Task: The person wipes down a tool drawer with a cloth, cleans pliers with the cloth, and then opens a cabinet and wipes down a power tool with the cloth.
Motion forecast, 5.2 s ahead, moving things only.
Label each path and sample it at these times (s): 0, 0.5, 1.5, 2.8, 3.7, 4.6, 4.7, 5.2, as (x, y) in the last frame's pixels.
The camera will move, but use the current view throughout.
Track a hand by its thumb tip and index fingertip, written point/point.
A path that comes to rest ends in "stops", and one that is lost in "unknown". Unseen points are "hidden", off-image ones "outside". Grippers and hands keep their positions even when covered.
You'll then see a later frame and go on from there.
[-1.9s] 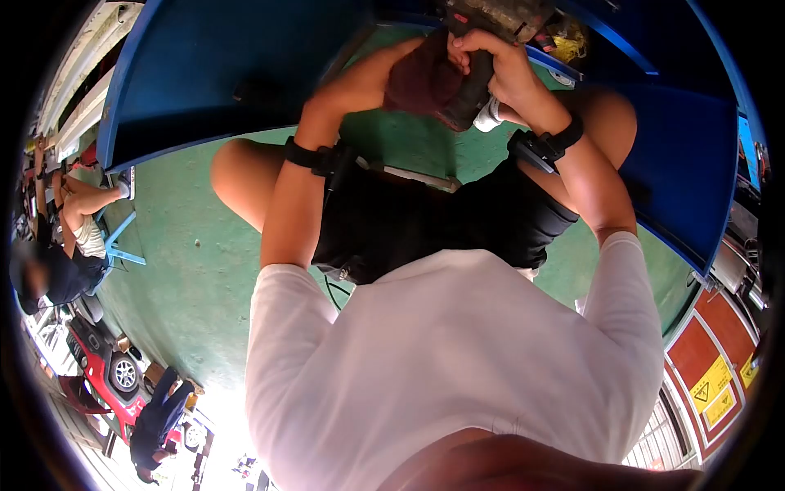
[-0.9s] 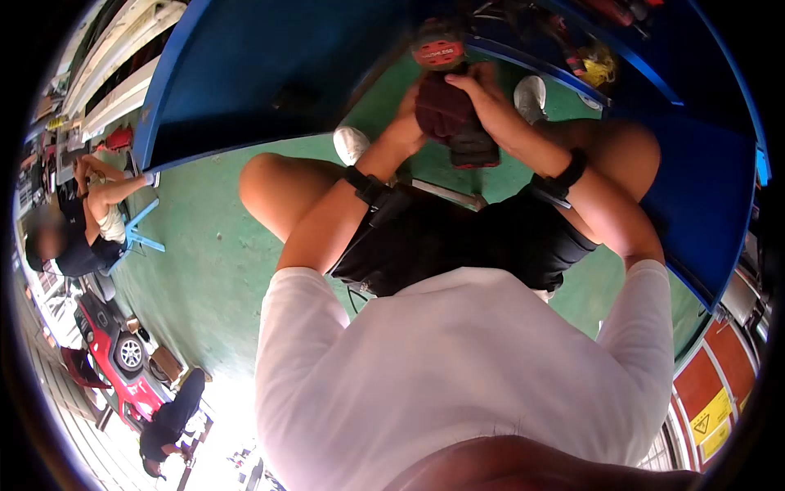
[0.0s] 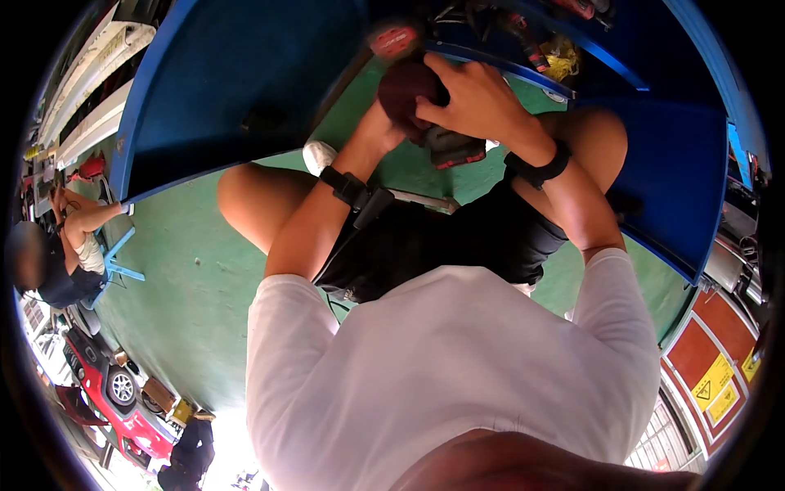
black and red cordless impact wrench: (421, 83) (436, 87) (413, 78) (416, 76) (423, 81) (403, 106) (401, 102) (410, 90)
maroon cloth: (408, 93) (432, 78) (420, 102) (514, 145) (486, 68) (459, 64) (461, 61) (483, 57)
left hand: (406, 79)/(422, 73) (415, 84)/(419, 65) (386, 47)/(409, 50) (451, 110)/(423, 54) (441, 106)/(415, 53) (409, 122)/(417, 73) (412, 117)/(415, 61) (417, 106)/(399, 64)
right hand: (422, 105)/(426, 64) (461, 60)/(455, 36) (458, 82)/(438, 58) (549, 82)/(510, 66) (481, 50)/(449, 44) (450, 83)/(443, 79) (456, 87)/(447, 80) (480, 37)/(478, 28)

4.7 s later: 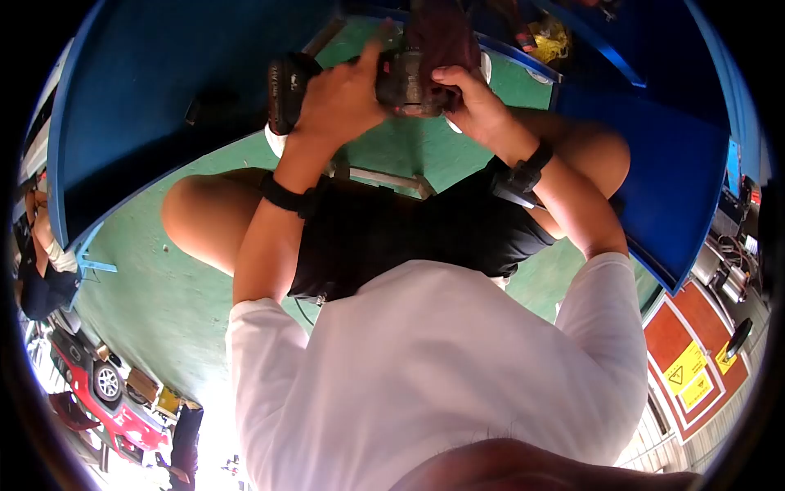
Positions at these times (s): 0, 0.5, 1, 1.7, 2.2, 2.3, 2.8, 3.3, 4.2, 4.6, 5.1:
black and red cordless impact wrench: (368, 83) (379, 70) (360, 76) (371, 77) (370, 77) (378, 73) (371, 75) (364, 54) (353, 79) (371, 81) (375, 77)
maroon cloth: (442, 39) (469, 35) (418, 69) (431, 27) (432, 43) (453, 12) (442, 26) (426, 94) (448, 62) (470, 31) (430, 41)
left hand: (381, 101)/(387, 37) (386, 90)/(368, 40) (368, 85)/(367, 43) (373, 89)/(383, 47) (379, 85)/(381, 46) (385, 87)/(384, 41) (386, 90)/(359, 43) (392, 76)/(353, 36) (377, 79)/(368, 77) (391, 70)/(389, 69) (391, 59)/(394, 60)
right hand: (433, 69)/(424, 60) (467, 14)/(466, 3) (428, 87)/(420, 38) (439, 34)/outside (440, 69)/(433, 26) (459, 20)/outside (467, 46)/(461, 3) (452, 102)/(425, 67) (463, 91)/(446, 56) (471, 47)/(478, 12) (438, 60)/(436, 21)

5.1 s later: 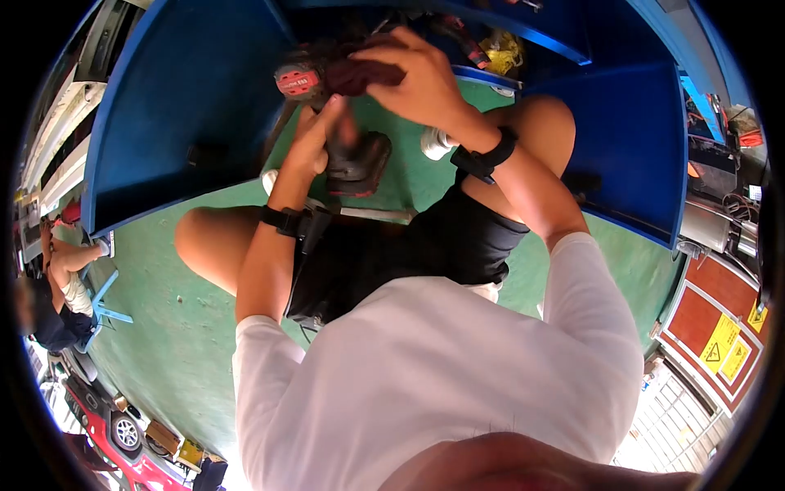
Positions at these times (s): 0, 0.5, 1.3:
black and red cordless impact wrench: (329, 110) (321, 104) outside
maroon cloth: (359, 71) (376, 61) (509, 17)
left hand: (337, 93)/(343, 95) (359, 115)/(348, 102) outside
right hand: (370, 85)/(360, 54) (390, 85)/(371, 63) (509, 36)/(513, 13)

